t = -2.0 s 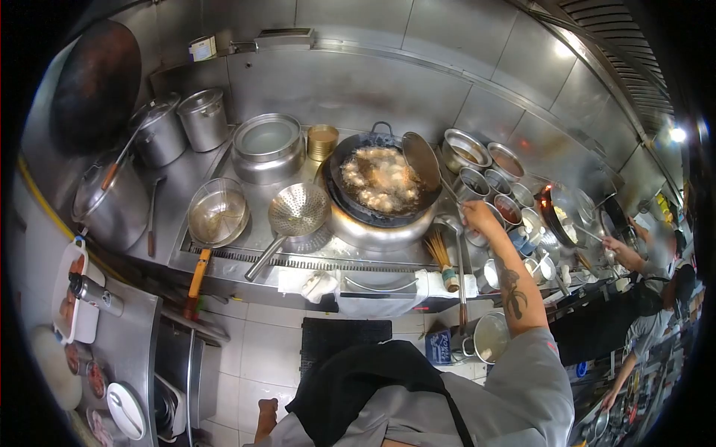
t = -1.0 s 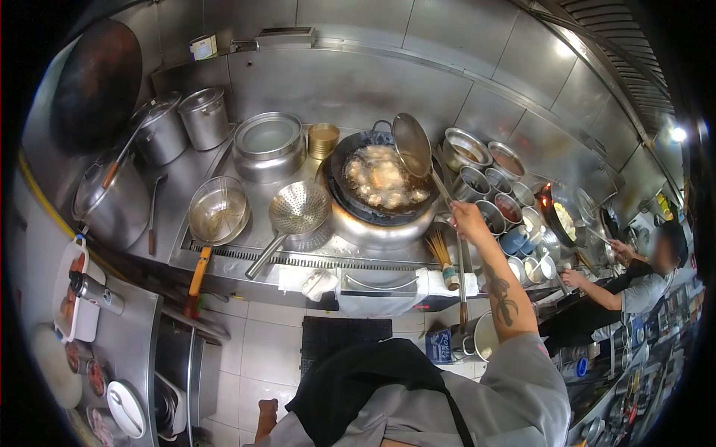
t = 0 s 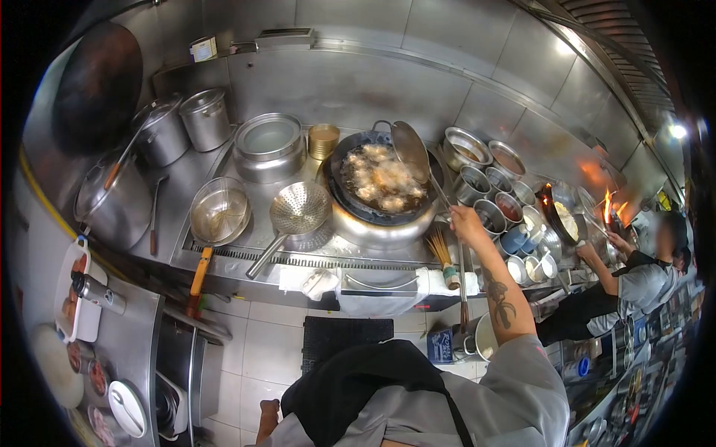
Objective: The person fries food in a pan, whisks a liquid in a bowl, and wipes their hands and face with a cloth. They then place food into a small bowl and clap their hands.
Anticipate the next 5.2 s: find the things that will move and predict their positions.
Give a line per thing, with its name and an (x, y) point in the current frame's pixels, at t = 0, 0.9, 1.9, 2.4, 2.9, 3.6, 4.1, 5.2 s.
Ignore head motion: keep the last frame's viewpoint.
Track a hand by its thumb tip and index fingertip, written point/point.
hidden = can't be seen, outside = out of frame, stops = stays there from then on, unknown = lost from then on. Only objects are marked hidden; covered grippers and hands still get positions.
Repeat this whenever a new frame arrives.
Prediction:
fine mesh skimmer with metal handle: (409, 152) (409, 140) (349, 66) (278, 124) (323, 143) (398, 160) (395, 177) (397, 180)
left hand: (279, 401)/(278, 404) (277, 402)/(277, 405) (265, 409)/(267, 414) (264, 429)/(263, 430) (228, 360)/(232, 360) (250, 377)/(250, 379) (255, 362)/(256, 365) (330, 287)/(320, 265)
right hand: (453, 213)/(449, 208) (457, 211)/(453, 206) (367, 148)/(363, 143) (298, 193)/(296, 191) (342, 228)/(340, 223) (418, 233)/(418, 225) (428, 227)/(426, 219) outside/(450, 445)

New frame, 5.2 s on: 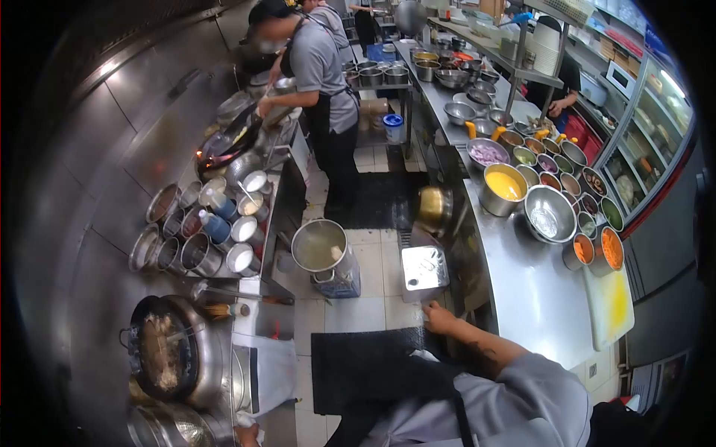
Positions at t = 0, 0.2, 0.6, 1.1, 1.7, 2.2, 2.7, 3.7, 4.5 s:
wire spider strainer with wooden handle: (157, 430) (157, 430) (157, 430) (157, 430) (157, 430) (157, 430) (157, 430) (157, 430) outside
stained steel basin: (434, 206) (434, 206) (434, 206) (434, 206) (436, 200) (432, 208) (415, 208) (287, 325) outside
crumpled white cloth: (245, 421) (244, 420) (274, 400) (326, 361) (331, 330) (316, 360) (312, 369) outside outside
left hand: (250, 422)/(234, 426) (255, 423)/(233, 422) (255, 430)/(239, 431) (318, 350)/(326, 349) (339, 317)/(334, 324) (318, 348)/(319, 353) (315, 352)/(317, 361) outside outside
right hand: (426, 323)/(424, 310) (438, 321)/(437, 312) (423, 283)/(424, 281) (441, 233)/(441, 234) (447, 210)/(447, 209) (449, 202)/(450, 204) (425, 196)/(425, 197) (260, 298)/(258, 298) outside

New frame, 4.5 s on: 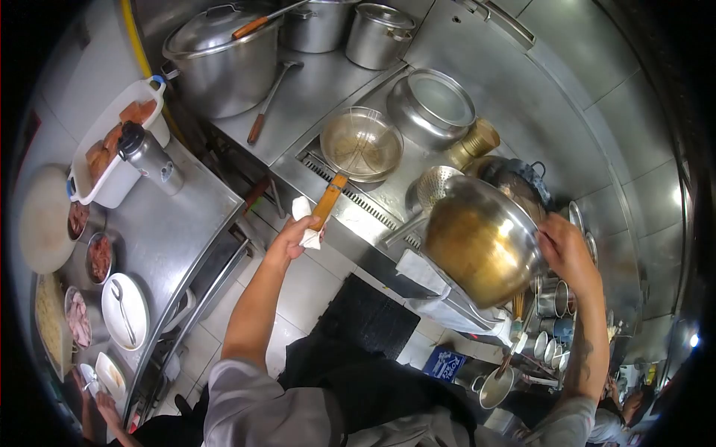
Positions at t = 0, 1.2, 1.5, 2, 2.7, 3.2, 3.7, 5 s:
wire spider strainer with wooden handle: (360, 144) (331, 98) (354, 103) (374, 139) (363, 138) stops
stained steel basin: (483, 240) (361, 142) stops
crumpled white cloth: (307, 223) (258, 234) (295, 229) (310, 242) (423, 284) (438, 279) stops
left hand: (317, 219)/(320, 217) (277, 227)/(281, 210) (319, 224)/(319, 210) (320, 225)/(335, 231) (444, 293)/(438, 283) (448, 290)/(447, 261) (428, 312)/(417, 296) (327, 233)/(343, 241)
right hand: (545, 239)/(544, 235) (408, 290)/(411, 278) (442, 358)/(449, 354) (473, 344)/(477, 342) (467, 350)/(467, 350) (401, 430)/(407, 426) (435, 419)/(439, 415) (451, 366)/(453, 363)

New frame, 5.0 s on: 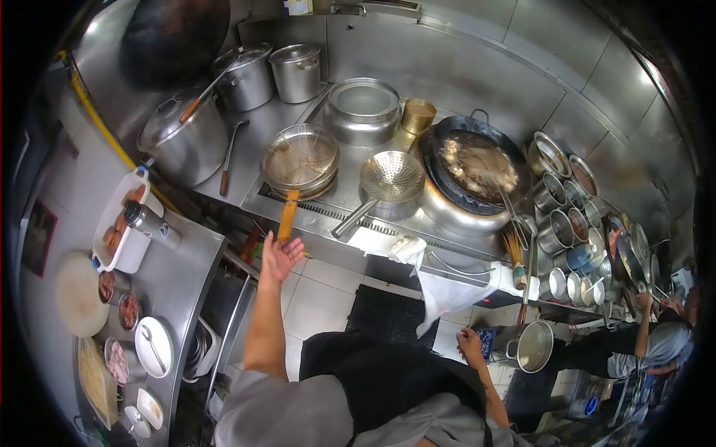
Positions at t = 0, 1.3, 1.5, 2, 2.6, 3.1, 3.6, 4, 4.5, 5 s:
wire spider strainer with wooden handle: (300, 158) (478, 122) (492, 149) (485, 162) stops
crumpled white cloth: (407, 251) (407, 251) (407, 251) (407, 251) (416, 253) (327, 243) (262, 214) (275, 199) (257, 245) (263, 238)
long steel ladle: (530, 263) (529, 268) (532, 263) (555, 254) (505, 159) (392, 114) (362, 112) (341, 139) (327, 148) (344, 152)
left hand: (275, 233)/(291, 237) (453, 191)/(454, 173) (477, 196)/(476, 178) (465, 211)/(466, 193) (413, 250)/(408, 237) (324, 227)/(330, 227) (248, 193)/(263, 199) (261, 179)/(278, 188) (238, 223)/(256, 228) (247, 216)/(264, 221)
right hand: (457, 333)/(460, 331) (514, 326)/(522, 324) (520, 318)/(524, 316) (529, 318)/(532, 317) (476, 213)/(479, 207) (376, 136)/(378, 137) (352, 109)/(347, 111) (338, 139)/(326, 141) (315, 170)/(315, 165) (345, 194)/(343, 183)

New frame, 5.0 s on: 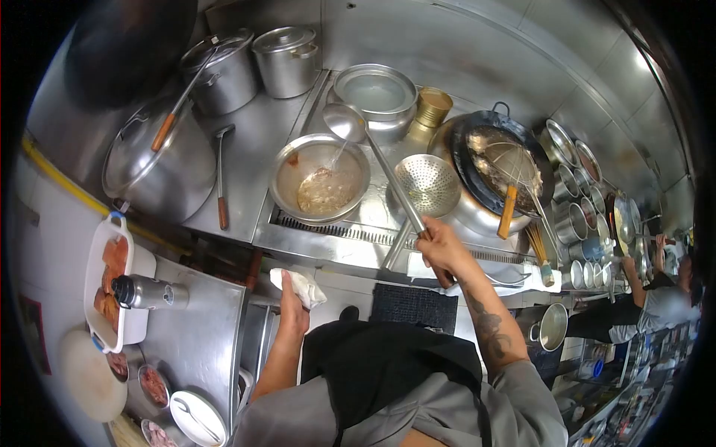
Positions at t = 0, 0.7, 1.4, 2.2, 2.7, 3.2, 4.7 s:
crumpled white cloth: (299, 287) (306, 283) (275, 270) (291, 266) (314, 285) (319, 274) (421, 339)
long steel ladle: (387, 173) (412, 123) (379, 137) (399, 182) (439, 151) (464, 162) (553, 253)
left hand: (282, 273)/(300, 271) (298, 271)/(308, 272) (267, 260)/(282, 262) (277, 253)/(295, 252) (294, 271)/(310, 267) (298, 257)/(311, 254) (397, 327)/(391, 315)
right hand: (419, 243)/(410, 226) (417, 164)/(416, 163) (418, 162)/(396, 160) (429, 265)/(427, 239) (439, 204)/(447, 190) (471, 229)/(474, 205) (542, 270)/(544, 269)

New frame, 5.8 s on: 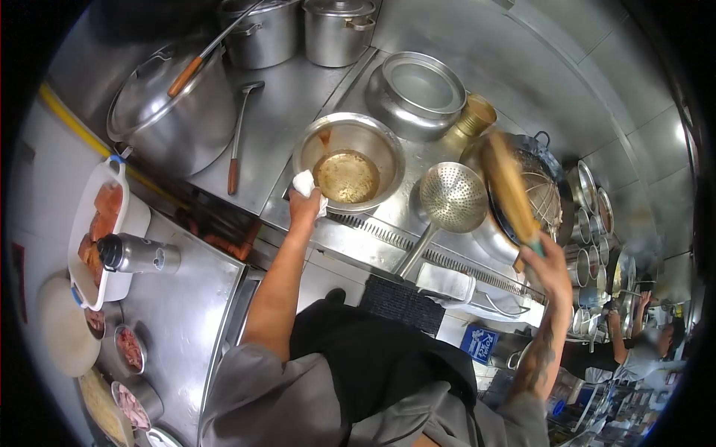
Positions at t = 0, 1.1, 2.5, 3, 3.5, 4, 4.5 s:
crumpled white cloth: (308, 190) (299, 168) (307, 147) (307, 155) (308, 157) (310, 164) (306, 166)
bamboo wok brush: (512, 192) (361, 156) (354, 132) (364, 149) (372, 156) (361, 144) (366, 140)
left hand: (316, 187)/(307, 184) (306, 168)/(306, 167) (313, 148)/(311, 146) (313, 157)/(310, 153) (315, 160)/(308, 153) (318, 166)/(307, 161) (315, 169)/(307, 162)
right hand: (525, 251)/(528, 233) (383, 149)/(388, 147) (386, 134)/(388, 128) (389, 141)/(389, 139) (393, 147)/(399, 149) (385, 142)/(388, 140) (387, 133)/(389, 132)

